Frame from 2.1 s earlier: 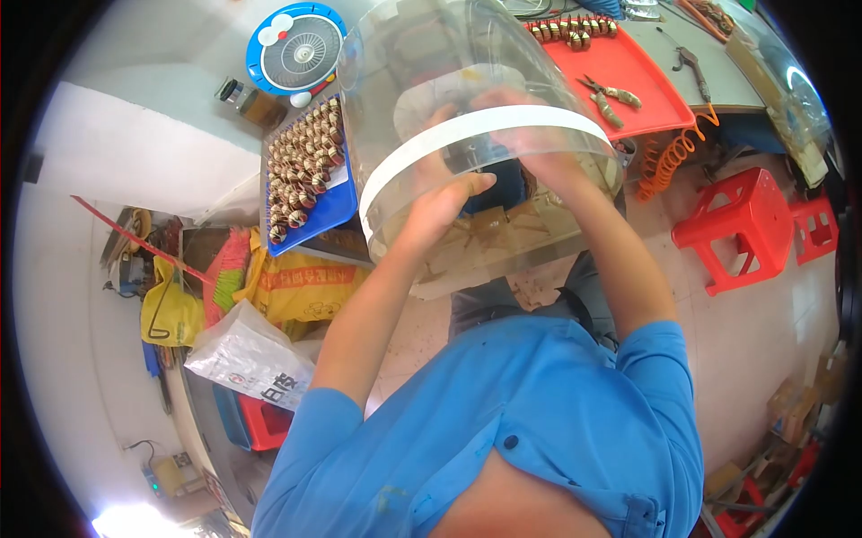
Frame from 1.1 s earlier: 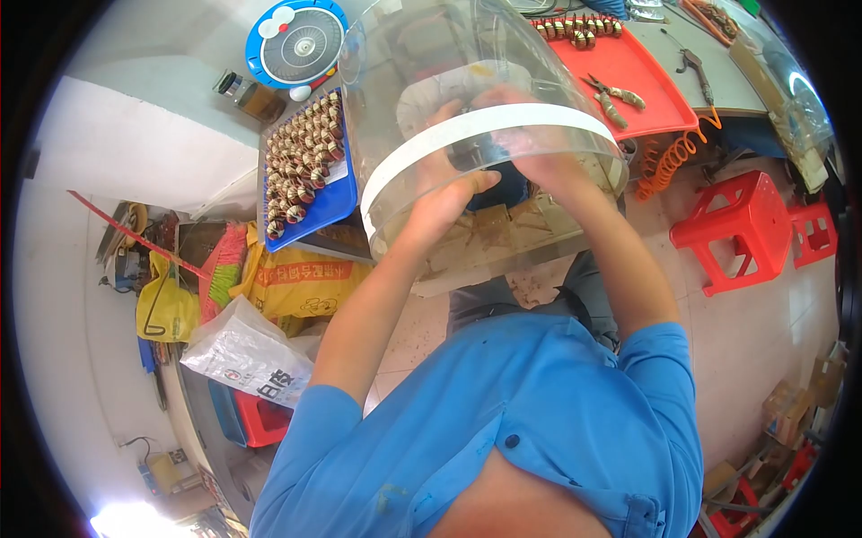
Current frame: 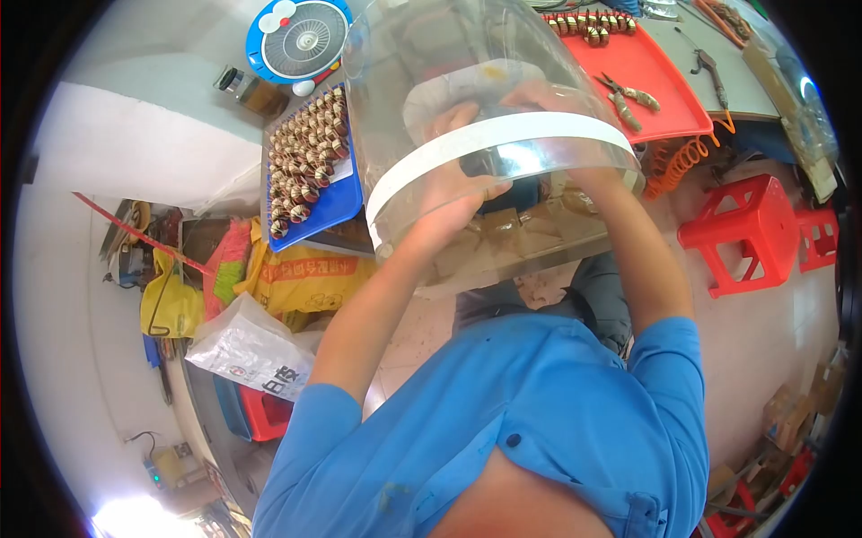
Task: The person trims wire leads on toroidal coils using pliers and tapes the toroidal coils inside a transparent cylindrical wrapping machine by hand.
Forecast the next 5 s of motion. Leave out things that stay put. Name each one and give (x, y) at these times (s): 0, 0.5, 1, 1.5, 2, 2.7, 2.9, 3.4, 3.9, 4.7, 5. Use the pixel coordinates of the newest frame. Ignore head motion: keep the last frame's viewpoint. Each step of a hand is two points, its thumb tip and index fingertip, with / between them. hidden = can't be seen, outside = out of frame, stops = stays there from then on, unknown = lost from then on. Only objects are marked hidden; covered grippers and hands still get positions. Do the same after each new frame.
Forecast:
left hand: (499, 186)/(474, 118) (506, 184)/(474, 112) (507, 186)/(474, 111) (506, 185)/(478, 112) (506, 186)/(477, 112) (510, 183)/(475, 113) (506, 183)/(472, 114) (505, 184)/(477, 115) (506, 184)/(476, 116) (505, 184)/(469, 112) (495, 162)/(467, 109)
right hand: (530, 116)/(519, 108) (525, 116)/(515, 98) (518, 118)/(512, 101) (520, 129)/(511, 117) (520, 136)/(516, 117) (521, 134)/(514, 122) (524, 135)/(518, 130) (534, 142)/(510, 112) (535, 157)/(504, 138) (511, 191)/(501, 170) (519, 195)/(514, 181)

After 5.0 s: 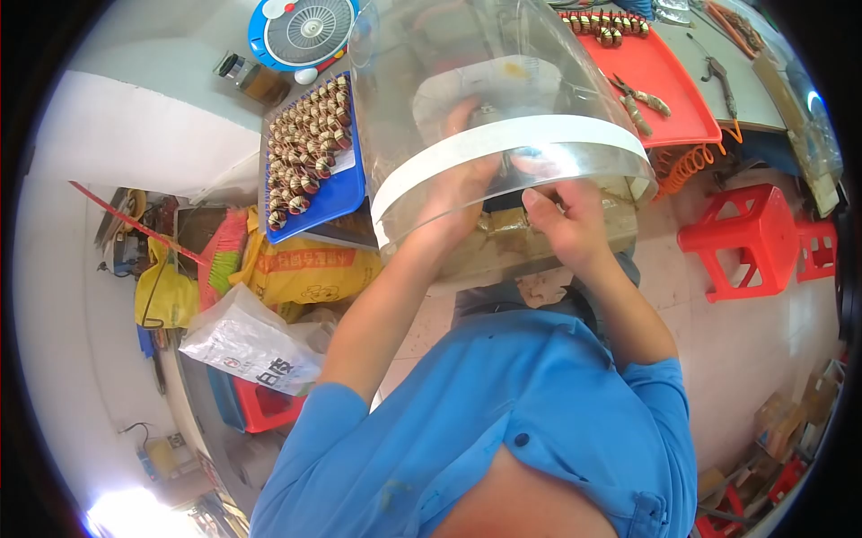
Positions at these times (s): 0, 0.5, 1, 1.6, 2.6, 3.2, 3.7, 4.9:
left hand: (509, 162)/(480, 104) (518, 161)/(493, 106) (506, 178)/(478, 109) (516, 180)/(490, 113) (513, 179)/(485, 113) (505, 168)/(467, 101) (516, 157)/(493, 106) (518, 162)/(488, 101)
right hand: (531, 197)/(526, 182) (501, 200)/(504, 162) (543, 185)/(530, 162) (542, 181)/(533, 156) (554, 167)/(536, 146) (524, 194)/(523, 158) (502, 192)/(507, 160) (545, 139)/(535, 127)

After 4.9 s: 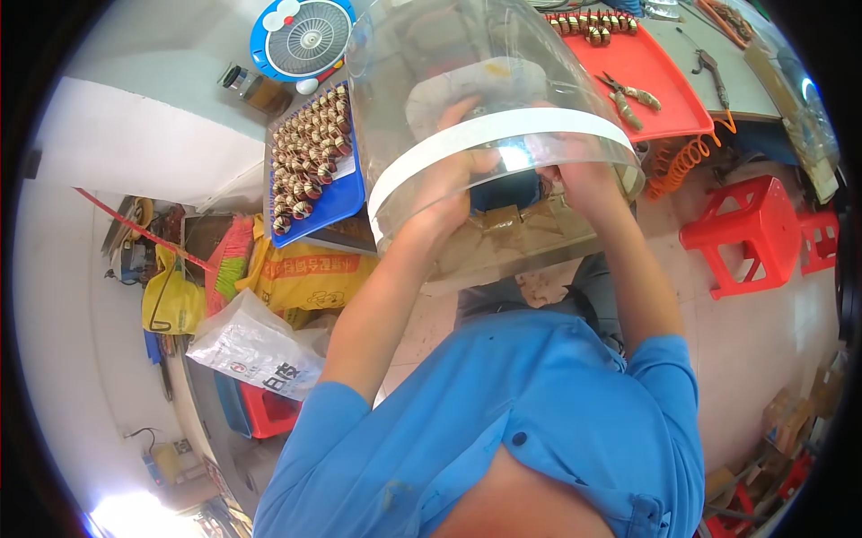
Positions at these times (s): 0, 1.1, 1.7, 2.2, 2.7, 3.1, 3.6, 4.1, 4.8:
left hand: (505, 158)/(477, 102) (501, 159)/(481, 105) (499, 161)/(481, 106) (483, 132)/(481, 117) (491, 147)/(488, 131) (502, 157)/(475, 102) (509, 159)/(476, 101) (492, 164)/(463, 114) (506, 158)/(473, 105)
right hand: (531, 136)/(522, 125) (538, 135)/(519, 104) (519, 161)/(506, 136) (466, 143)/(468, 140) (446, 131)/(452, 129) (512, 113)/(499, 110) (512, 100)/(504, 106) (513, 106)/(505, 112) (533, 131)/(527, 116)

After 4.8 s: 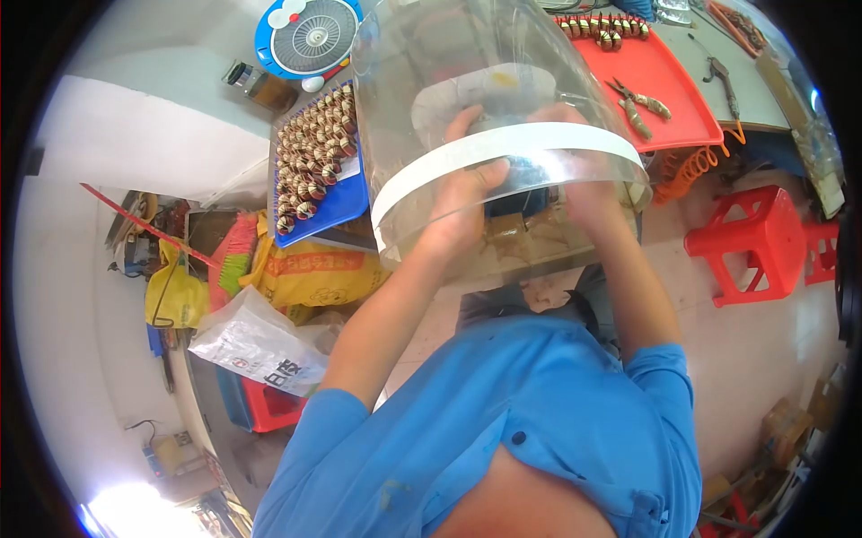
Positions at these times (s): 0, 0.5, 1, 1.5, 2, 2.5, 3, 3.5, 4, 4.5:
toroidal coil with copper wire: (490, 118) (499, 116) (505, 116) (507, 118) (494, 120) (488, 123) (496, 123) (492, 119) (524, 253) (520, 281)
left hand: (513, 169)/(480, 111) (513, 170)/(489, 110) (516, 168)/(494, 112) (513, 170)/(500, 117) (496, 175)/(480, 135) (500, 181)/(481, 122) (507, 181)/(491, 123) (506, 175)/(489, 115) (513, 284)/(528, 278) (498, 300)/(507, 315)
right hand: (541, 142)/(535, 126) (536, 102)/(545, 102) (545, 109)/(547, 99) (545, 125)/(539, 122) (520, 130)/(516, 109) (579, 127)/(563, 122) (572, 119)/(562, 114) (553, 120)/(549, 108) (559, 249)/(562, 236) (683, 211)/(671, 162)

